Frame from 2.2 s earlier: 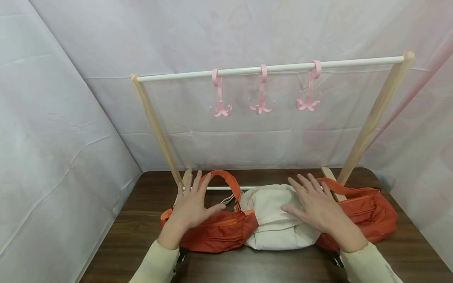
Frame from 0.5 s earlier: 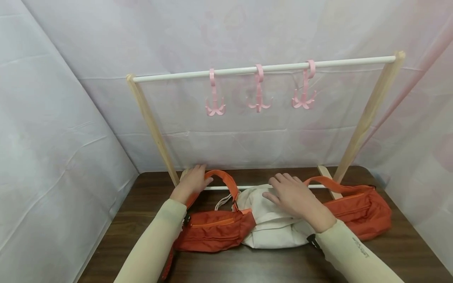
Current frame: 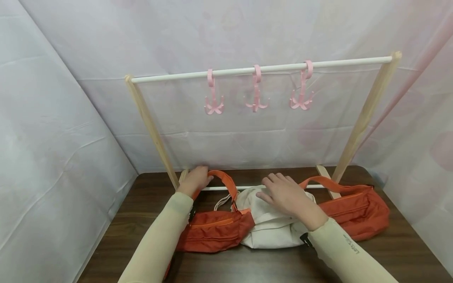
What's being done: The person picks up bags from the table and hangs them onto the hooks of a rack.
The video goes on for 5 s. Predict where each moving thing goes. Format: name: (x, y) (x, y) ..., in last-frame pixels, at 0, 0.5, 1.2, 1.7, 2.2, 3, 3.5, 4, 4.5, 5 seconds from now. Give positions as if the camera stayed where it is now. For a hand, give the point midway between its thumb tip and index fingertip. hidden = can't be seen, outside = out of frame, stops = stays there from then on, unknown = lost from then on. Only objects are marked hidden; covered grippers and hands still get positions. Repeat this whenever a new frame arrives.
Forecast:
left hand: (209, 177) (208, 176) (205, 171) (205, 171) (208, 168) (210, 165) (206, 163) (205, 162) (203, 165) (199, 164)
right hand: (260, 190) (256, 190) (250, 185) (243, 180) (232, 175) (221, 172) (220, 173) (223, 168) (227, 162) (230, 162)

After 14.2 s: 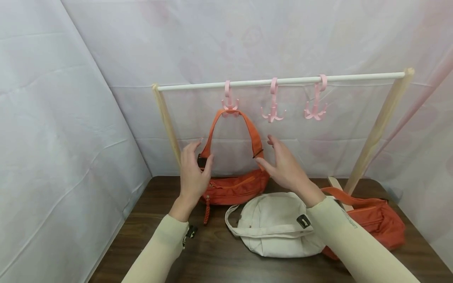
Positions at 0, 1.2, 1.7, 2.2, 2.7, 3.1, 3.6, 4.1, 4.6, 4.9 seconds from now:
left hand: (205, 148) (247, 199) (259, 222) (261, 233) (261, 238) (261, 240) (258, 242) (259, 237) (257, 233) (257, 231)
right hand: (262, 147) (275, 195) (280, 220) (285, 235) (287, 243) (289, 240) (294, 236) (292, 234) (292, 223) (289, 221)

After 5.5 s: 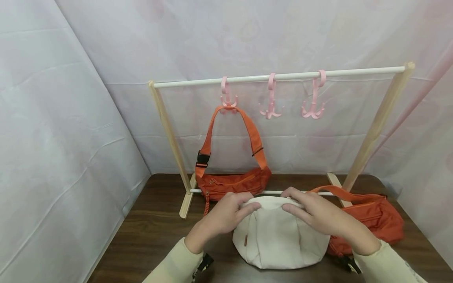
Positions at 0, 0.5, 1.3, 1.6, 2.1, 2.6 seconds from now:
cream shoulder bag: (280, 233) (280, 236) (280, 239) (277, 239) (271, 234) (267, 222)
left hand: (255, 211) (256, 189) (251, 161) (250, 152) (248, 141) (249, 126)
right hand: (282, 207) (283, 189) (281, 161) (282, 152) (282, 140) (283, 121)

